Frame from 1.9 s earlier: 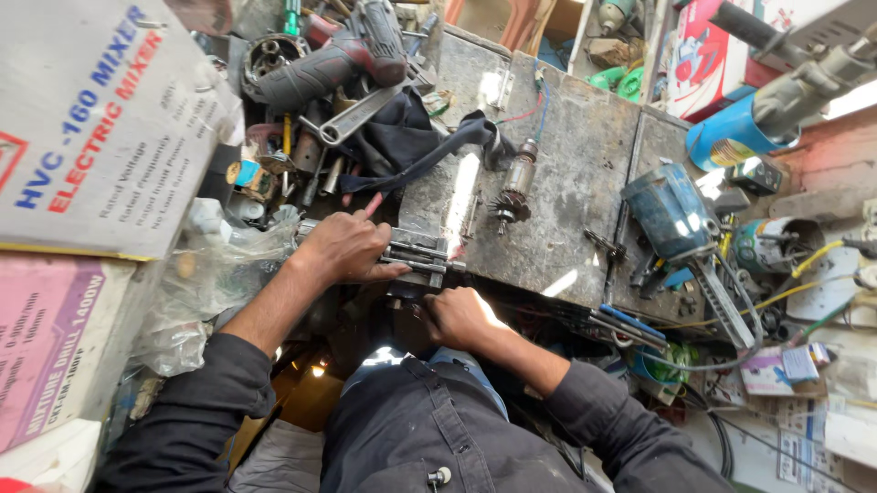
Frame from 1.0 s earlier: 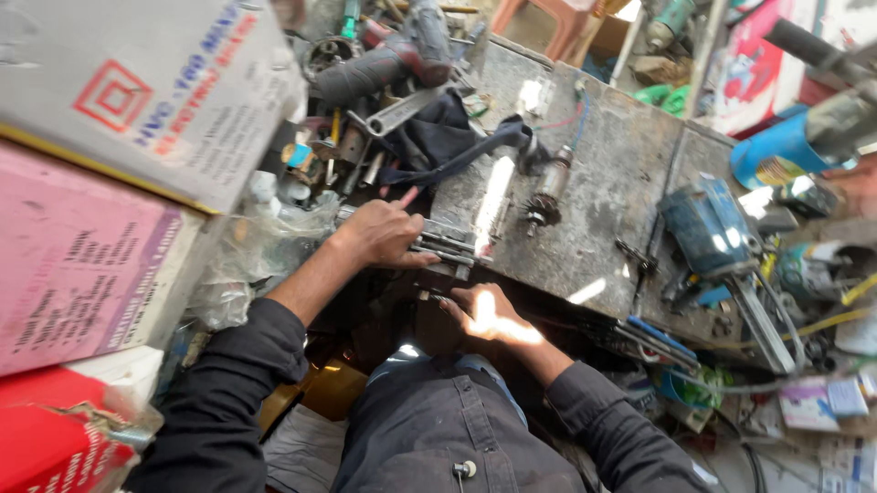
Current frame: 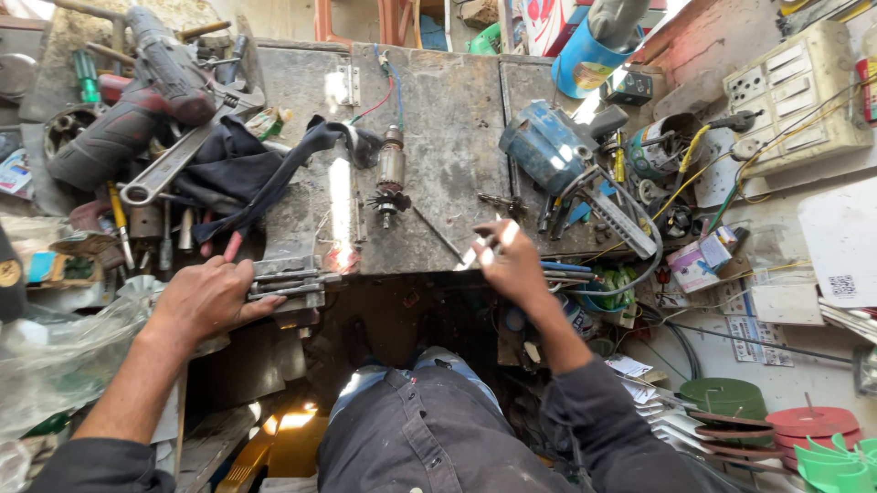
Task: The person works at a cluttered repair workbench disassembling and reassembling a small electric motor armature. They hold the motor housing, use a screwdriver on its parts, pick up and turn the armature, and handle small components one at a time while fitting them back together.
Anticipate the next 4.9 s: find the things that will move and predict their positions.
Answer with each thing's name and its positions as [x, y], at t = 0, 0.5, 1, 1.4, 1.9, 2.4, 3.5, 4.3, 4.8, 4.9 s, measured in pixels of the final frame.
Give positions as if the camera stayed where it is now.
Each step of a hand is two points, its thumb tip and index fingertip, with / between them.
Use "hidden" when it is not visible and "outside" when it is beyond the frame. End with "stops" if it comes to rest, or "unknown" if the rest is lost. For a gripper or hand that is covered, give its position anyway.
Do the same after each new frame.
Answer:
yellow screwdriver: [618, 162] [618, 162] [618, 162] [618, 162] [618, 162] [624, 155] [547, 191] [354, 223] [350, 230] [348, 231]
left hand: [279, 302]/[234, 288] [273, 305]/[226, 289] [267, 306]/[222, 290] [265, 310]/[220, 289] [268, 313]/[221, 291] [265, 312]/[218, 293] [293, 293]/[242, 273] [307, 293]/[254, 277] stops
right hand: [474, 246]/[477, 231] [659, 177]/[659, 170] [661, 183]/[659, 180] [631, 176]/[628, 167] [607, 172]/[609, 161] [611, 167]/[621, 158] [571, 182]/[560, 175] [355, 185]/[346, 179] [348, 186]/[339, 186] [348, 189]/[339, 190]

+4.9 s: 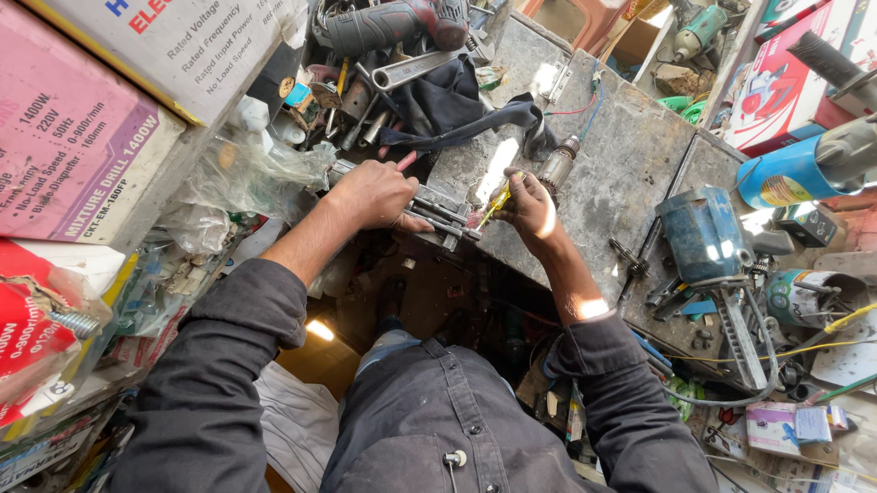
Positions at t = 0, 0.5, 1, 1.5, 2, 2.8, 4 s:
yellow screwdriver: [496, 203] [489, 212] [466, 267] [471, 255] [479, 224] [452, 279] [487, 203]
right hand: [513, 168]/[498, 164] [490, 183]/[478, 184] [478, 253]/[468, 245] [462, 260]/[470, 244] [476, 192]/[468, 199] [441, 308]/[443, 280] [476, 233]/[486, 181]

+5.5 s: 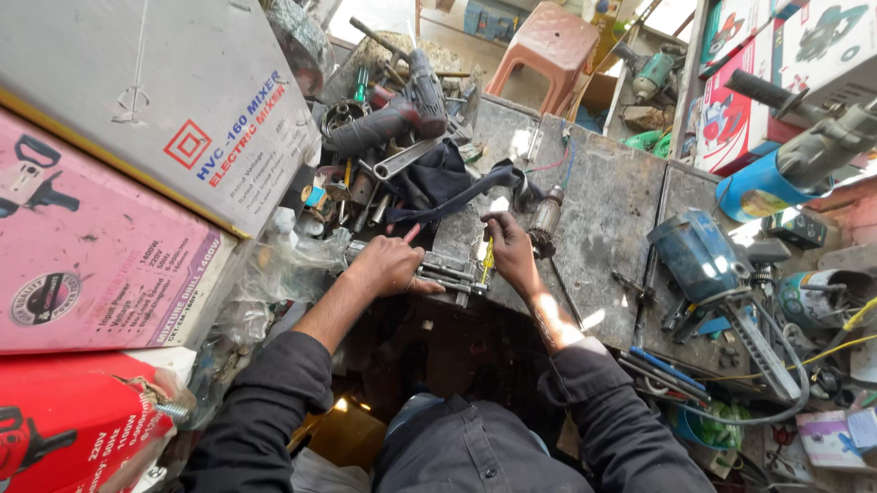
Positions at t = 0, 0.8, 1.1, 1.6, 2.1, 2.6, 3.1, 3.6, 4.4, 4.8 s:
yellow screwdriver: [488, 257] [469, 332] [487, 257] [479, 310] [479, 299] [474, 316] [469, 332] [487, 253] [467, 331] [526, 325]
armature with white fan: [369, 253] [369, 257] [369, 256] [369, 255] [370, 255] [369, 256] [370, 256] [368, 256] [396, 276] [423, 287]
left hand: [442, 293]/[404, 267] [440, 294]/[404, 267] [440, 292]/[403, 267] [441, 294]/[405, 267] [443, 293]/[405, 268] [442, 293]/[404, 266] [441, 295]/[402, 268] [441, 294]/[402, 271] [421, 263]/[400, 271] [363, 216]/[427, 252]
right hand: [487, 218]/[481, 217] [462, 364]/[453, 341] [488, 221]/[493, 206] [474, 315]/[475, 293] [468, 302]/[476, 289] [489, 253]/[478, 248] [458, 369]/[450, 346] [488, 213]/[480, 203] [458, 329]/[448, 329] [511, 330]/[507, 325]

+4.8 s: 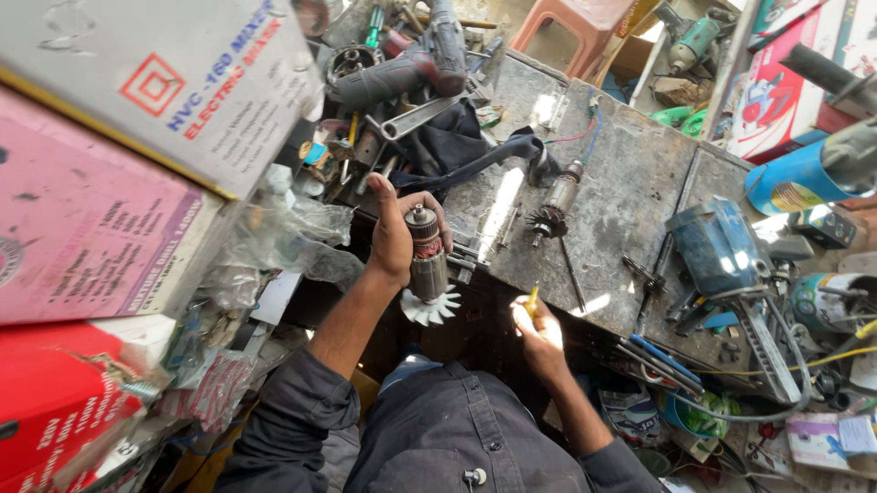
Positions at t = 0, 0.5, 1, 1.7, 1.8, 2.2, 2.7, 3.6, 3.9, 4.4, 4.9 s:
yellow screwdriver: [529, 304] [563, 321] [586, 335] [630, 302] [630, 301] [631, 294] [619, 305] [444, 307] [434, 300] hidden hidden
armature with white fan: [426, 260] [506, 253] [532, 258] [602, 253] [602, 254] [617, 248] stops
left hand: [368, 180]/[434, 223] [451, 163]/[493, 205] [506, 179]/[529, 216] [637, 226]/[590, 198] [638, 228]/[593, 198] [650, 253]/[627, 211] [460, 253]/[462, 227] [448, 271]/[463, 244] stops
right hand: [513, 308]/[509, 302] [522, 320]/[541, 298] [552, 326]/[569, 310] [599, 290]/[613, 287] [600, 288]/[615, 288] [599, 284]/[623, 283] [613, 314]/[605, 310] [452, 316]/[456, 315] [439, 301]/[438, 313] [438, 294]/[454, 301] [440, 300]/[447, 304]

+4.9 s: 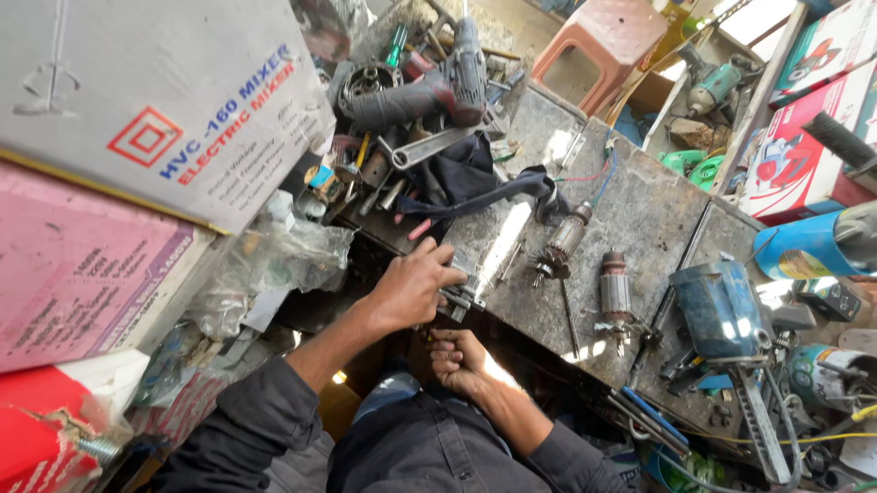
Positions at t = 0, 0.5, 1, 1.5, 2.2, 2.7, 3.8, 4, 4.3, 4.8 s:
yellow screwdriver: hidden hidden hidden [453, 346] [568, 348] [574, 348] [626, 386] [628, 377] [624, 369] [621, 321]
metal bearing puller: [456, 296] [455, 294] [454, 298] [506, 300] [548, 316] [554, 309] [582, 313] [585, 317] [586, 315] [597, 321]
left hand: [443, 304]/[464, 282] [441, 301]/[464, 281] [440, 300]/[463, 275] [488, 301]/[500, 280] [540, 314]/[545, 299] [553, 314]/[553, 300] [560, 313]/[556, 303] [559, 317]/[558, 305] [547, 318]/[560, 301] [560, 315]/[565, 295]
right hand: [432, 328]/[438, 333] [407, 310]/[402, 325] [409, 315]/[411, 299] [446, 349]/[444, 339] [538, 335]/[537, 331] [553, 333]/[545, 331] [578, 364]/[586, 349] [585, 361]/[590, 352] [591, 362]/[591, 349] [594, 309]/[592, 297]

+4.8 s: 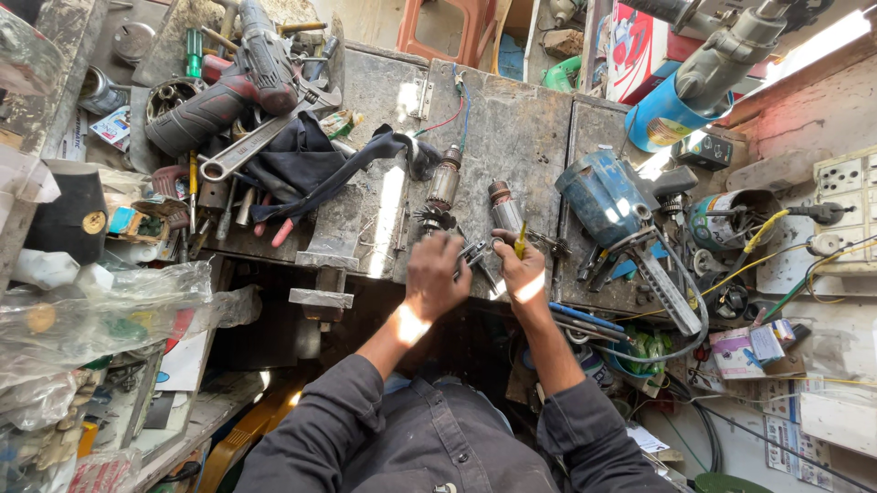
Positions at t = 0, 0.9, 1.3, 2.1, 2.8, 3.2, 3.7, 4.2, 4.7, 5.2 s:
yellow screwdriver: [521, 242] [466, 190] [462, 211] stops
armature with black fan: [443, 186] [426, 170] [443, 255] [448, 311] [448, 317] [447, 316] [446, 315] [446, 315] [444, 316] [427, 252]
metal bearing puller: [473, 253] [452, 267] stops
left hand: [463, 259]/[458, 239] [451, 197]/[434, 175] [453, 282]/[444, 257] [451, 326]/[440, 300] [449, 333]/[439, 306] [448, 333]/[440, 305] [446, 330]/[436, 303] [444, 331]/[435, 303] [443, 335]/[437, 308] [454, 259]/[435, 243]
right hand: [496, 241]/[492, 230] [461, 198]/[472, 185] [476, 214]/[473, 202] [485, 316]/[480, 293] [486, 326]/[478, 300] [485, 326]/[479, 299] [485, 326]/[476, 307] [487, 318]/[482, 294] [489, 298]/[496, 295] [490, 264]/[497, 248]

